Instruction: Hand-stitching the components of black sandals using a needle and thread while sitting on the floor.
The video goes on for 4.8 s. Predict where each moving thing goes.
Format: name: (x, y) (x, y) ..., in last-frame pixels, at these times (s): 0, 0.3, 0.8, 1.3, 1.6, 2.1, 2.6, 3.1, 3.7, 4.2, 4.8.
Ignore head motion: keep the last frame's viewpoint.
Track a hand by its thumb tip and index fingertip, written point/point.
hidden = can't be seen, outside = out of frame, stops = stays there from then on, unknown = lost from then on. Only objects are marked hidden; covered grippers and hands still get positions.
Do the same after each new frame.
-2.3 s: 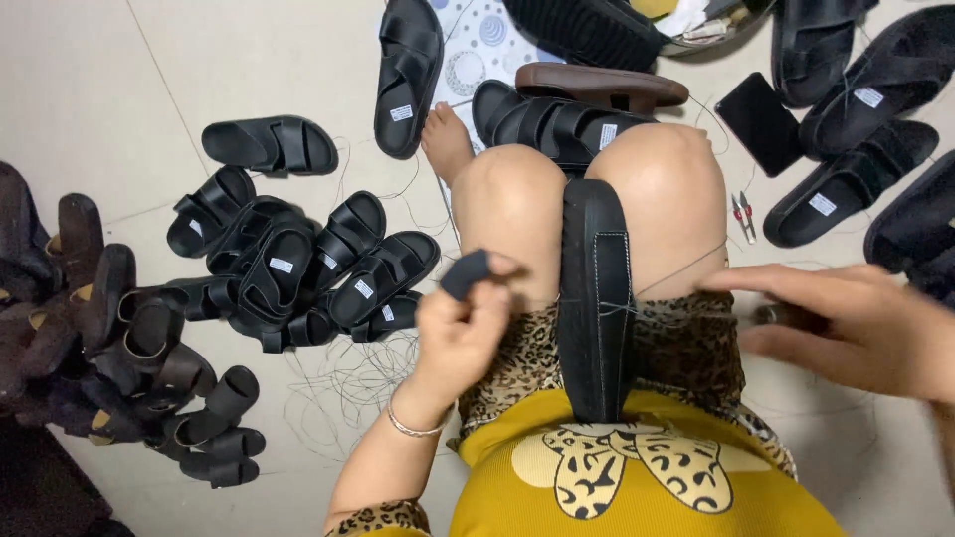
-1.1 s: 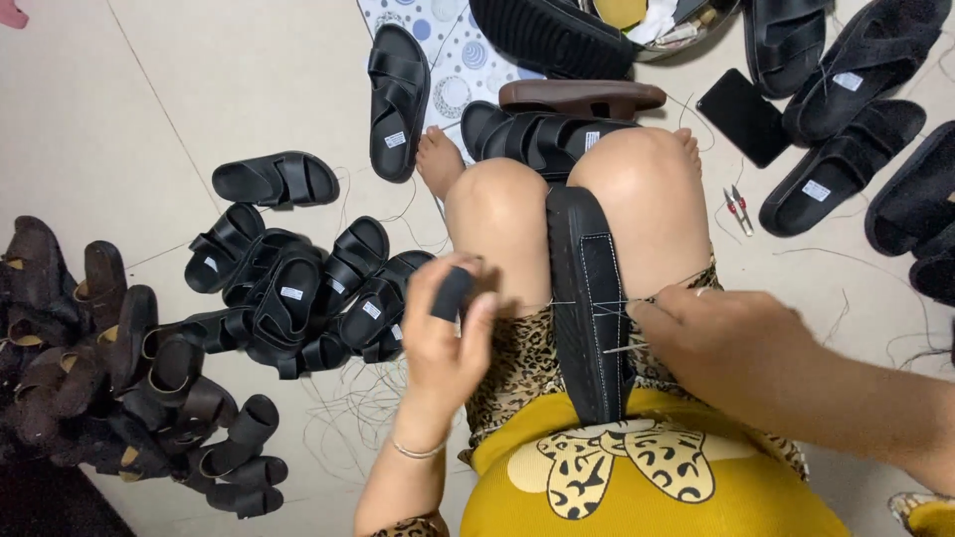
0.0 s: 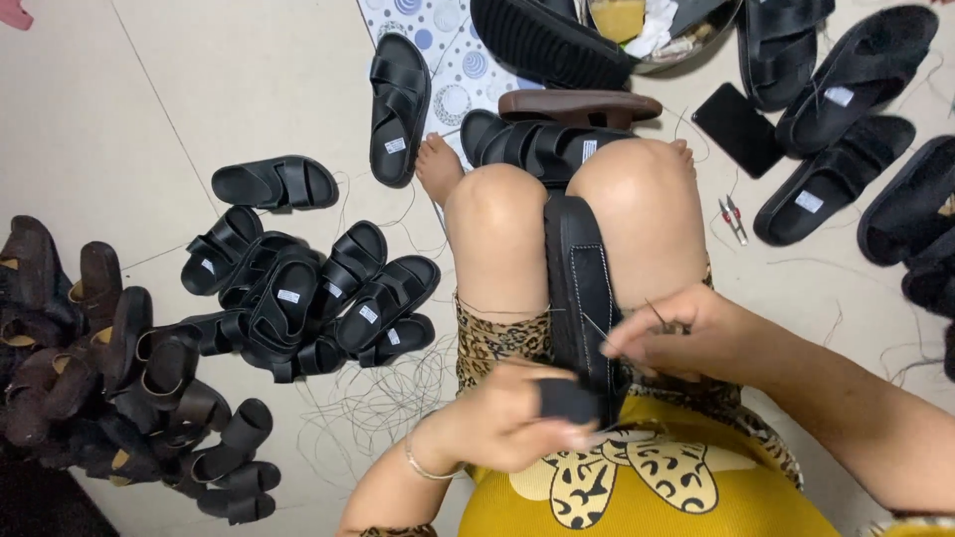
stitching awl with metal collar: (660, 321) (753, 227) (661, 356) (756, 232) (666, 311) (644, 309) (610, 294) (694, 288) (648, 272) (604, 326) hidden
stitching thread: (594, 328) (589, 308) (558, 301) (586, 310) (536, 309) (646, 282) (546, 305) (621, 296) (564, 297) (521, 298) (544, 333)
left hand: (586, 422)/(583, 430) (518, 327)/(512, 313) (490, 232)/(486, 204) (357, 159)/(367, 175) (508, 297)/(480, 225) (565, 343)/(531, 233) (545, 325)/(524, 276) (537, 311)/(537, 300) (595, 343)/(593, 362) (450, 331)/(469, 337) (499, 388)/(520, 381)
right hand: (622, 351)/(603, 351) (710, 229)/(704, 233) (636, 362)/(616, 340) (702, 245)/(695, 239) (650, 332)/(618, 306) (646, 347)/(596, 304) (598, 306)/(585, 269) (707, 327)/(650, 278) (608, 289)/(604, 290) (572, 322)/(548, 313) (565, 323)/(559, 316)

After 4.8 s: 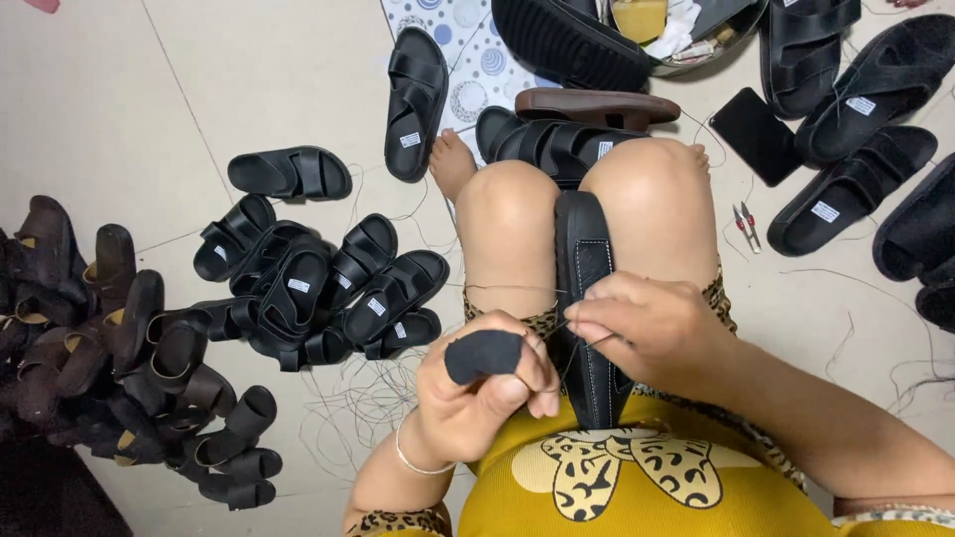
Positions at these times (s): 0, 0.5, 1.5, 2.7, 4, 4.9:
stitching awl with metal collar: hidden hidden (830, 196) (630, 286) (681, 280) (779, 244)
stitching thread: (560, 328) (611, 299) (600, 297) (553, 313) (608, 293) (629, 269)
left hand: (518, 378)/(538, 373) (521, 354)/(506, 372) (392, 180)/(374, 180) (531, 328)/(543, 309) (617, 337)/(603, 347) (543, 351)/(573, 343)
right hand: (580, 320)/(574, 312) (904, 224)/(910, 188) (779, 204)/(810, 141) (616, 298)/(613, 263) (631, 284)/(616, 292) (764, 212)/(751, 193)

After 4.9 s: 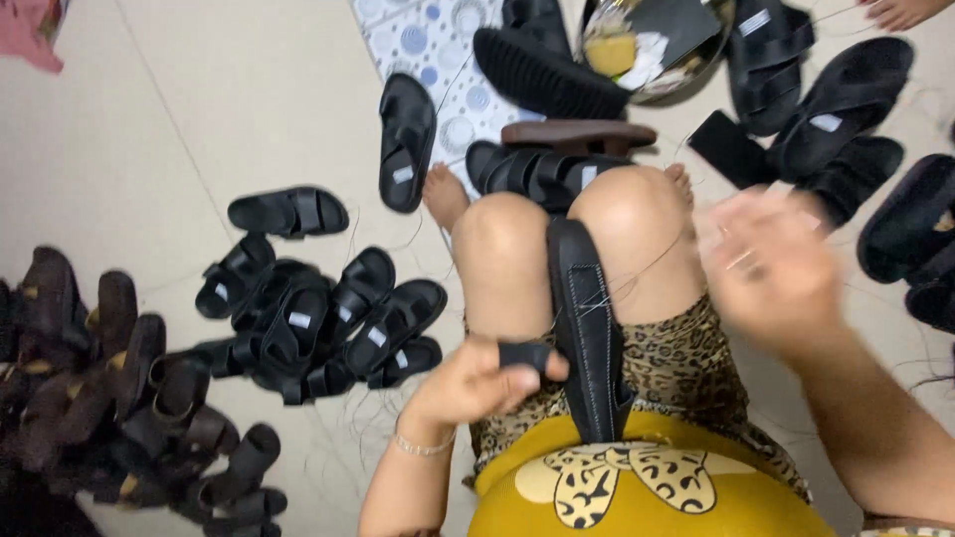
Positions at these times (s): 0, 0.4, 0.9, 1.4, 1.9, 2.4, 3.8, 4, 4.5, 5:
stitching awl with metal collar: (746, 261) (637, 338) (793, 187) (634, 296) (600, 283) (605, 295) hidden (908, 126) (830, 169) (755, 211)
stitching thread: (612, 291) (557, 266) (580, 306) (652, 247) (652, 247) (544, 302) (585, 283) (599, 297) (555, 248) (584, 282)
left hand: (536, 373)/(564, 364) (481, 176)/(500, 152) (355, 201)/(344, 219) (568, 342)/(542, 232) (574, 337)/(542, 236) (539, 309)/(550, 295) (499, 307)/(503, 278) (538, 354)/(522, 372) (481, 126)/(510, 117) (393, 195)/(384, 181)
right hand: (730, 232)/(716, 216) (620, 338)/(608, 348) (751, 191)/(753, 146) (643, 316)/(593, 295) (605, 295)/(605, 304) (599, 302)/(597, 275) (719, 191)/(682, 156) (847, 114)/(840, 98) (625, 344)/(603, 340) (732, 225)/(729, 166)

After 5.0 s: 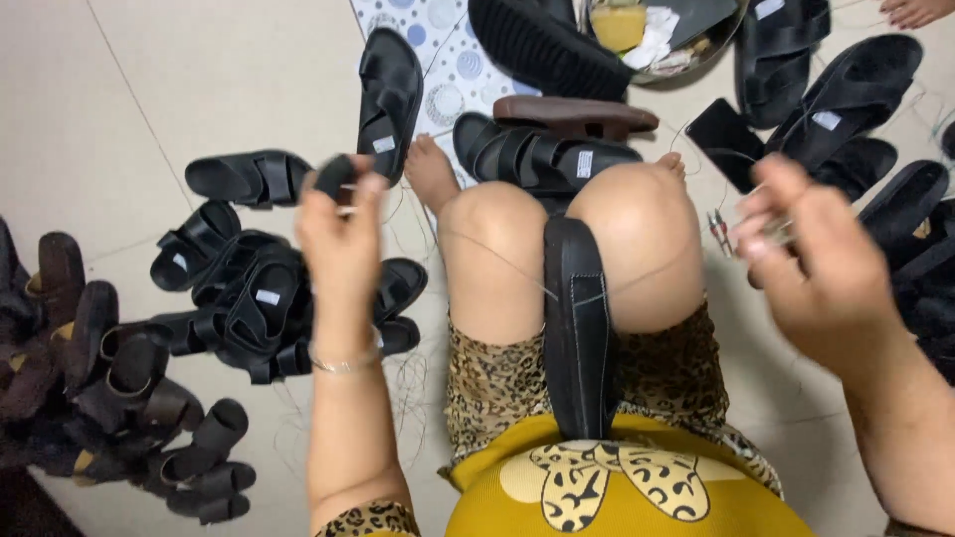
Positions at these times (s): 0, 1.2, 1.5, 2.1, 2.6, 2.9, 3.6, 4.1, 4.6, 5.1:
stitching awl with metal collar: (776, 231) (615, 286) (624, 292) (688, 303) (661, 310) (757, 221) (759, 249) (760, 271) (645, 280) (598, 279)
stitching thread: (589, 298) (549, 301) (551, 308) (592, 303) (586, 317) (591, 287) (563, 257) (584, 281) (653, 242) (642, 258)
left hand: (379, 186)/(369, 168) (556, 318)/(535, 260) (528, 305)/(539, 288) (499, 301)/(487, 270) (634, 415)/(593, 408) (536, 312)/(510, 287) (479, 76)/(524, 81) (414, 199)/(412, 169) (569, 330)/(560, 225) (569, 312)/(547, 244)
right hand: (749, 245)/(753, 180) (608, 303)/(603, 263) (613, 306)/(611, 268) (636, 320)/(632, 330) (629, 317)/(596, 311) (739, 199)/(746, 200) (665, 336)/(626, 357) (726, 256)/(699, 212) (667, 309)/(602, 284) (597, 293)/(592, 260)

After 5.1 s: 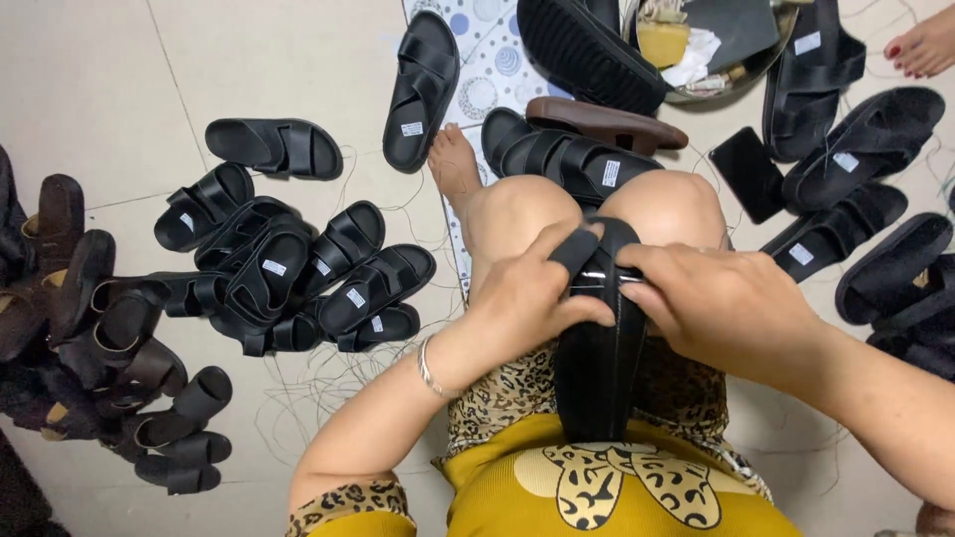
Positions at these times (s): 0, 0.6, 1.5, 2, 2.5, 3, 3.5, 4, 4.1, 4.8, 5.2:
stitching awl with metal collar: (636, 277) (809, 282) hidden hidden hidden (742, 273) (739, 279) (701, 269) (705, 268) (652, 263) (667, 272)
stitching thread: (681, 262) (665, 279) (656, 285) (621, 272) (638, 313) (646, 299) (594, 290) (658, 220) (658, 220) (658, 220) (582, 292)
left hand: (602, 307)/(587, 238) (571, 280)/(581, 239) (574, 290)/(581, 261) (420, 235)/(415, 239) (614, 376)/(566, 342) (607, 351)/(546, 367) (472, 258)/(461, 215) (611, 332)/(608, 219) (613, 330)/(611, 219) (622, 319)/(593, 248) (576, 288)/(594, 275)
right hand: (634, 291)/(632, 259) (779, 309)/(744, 260) (679, 363)/(651, 344) (861, 194)/(858, 187) (668, 333)/(654, 294) (728, 235)/(727, 300) (723, 300)/(686, 253) (724, 295)/(646, 274) (734, 295)/(649, 271) (645, 286)/(658, 260) (662, 293)/(664, 253)

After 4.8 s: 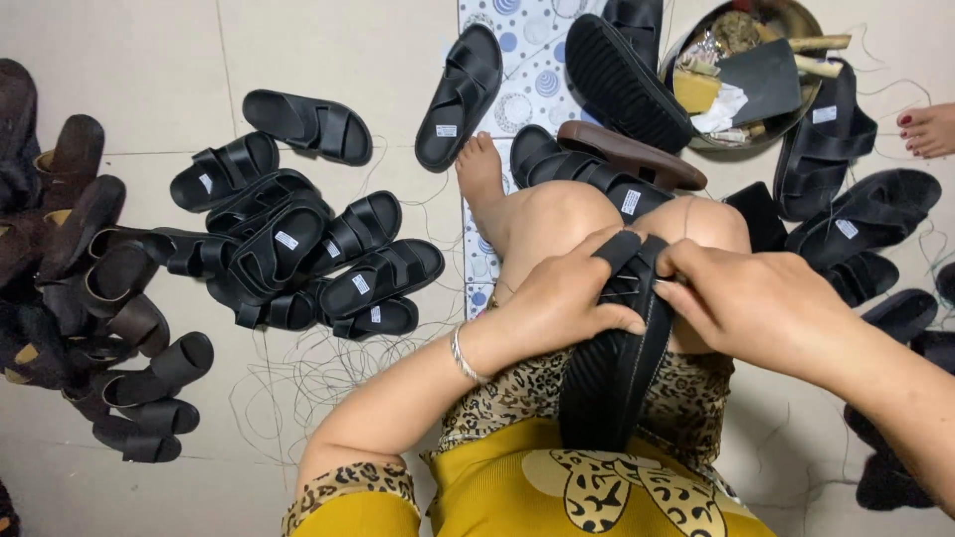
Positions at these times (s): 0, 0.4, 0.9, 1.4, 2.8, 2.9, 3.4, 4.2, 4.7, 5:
stitching awl with metal collar: (675, 277) (687, 288) (792, 304) (716, 297) (756, 280) (750, 284) (912, 249) (721, 305) (689, 294) (691, 296)
stitching thread: (686, 221) (615, 287) (689, 288) (628, 286) (677, 288) (674, 291) (644, 282) (718, 257) (627, 293) (623, 281)
left hand: (641, 325)/(619, 256) (608, 284)/(625, 276) (592, 270)/(601, 243) (564, 264)/(575, 244) (629, 321)/(571, 342) (628, 330)/(570, 356) (432, 233)/(426, 206) (632, 327)/(651, 236) (619, 326)/(612, 312) (605, 272)/(601, 254)
right hand: (665, 298)/(680, 276) (680, 307)/(687, 271) (758, 326)/(738, 300) (720, 276)/(693, 253) (763, 232)/(733, 272) (761, 226)/(736, 281) (865, 244)/(894, 190) (718, 320)/(679, 292) (683, 310)/(680, 266) (677, 313)/(680, 272)

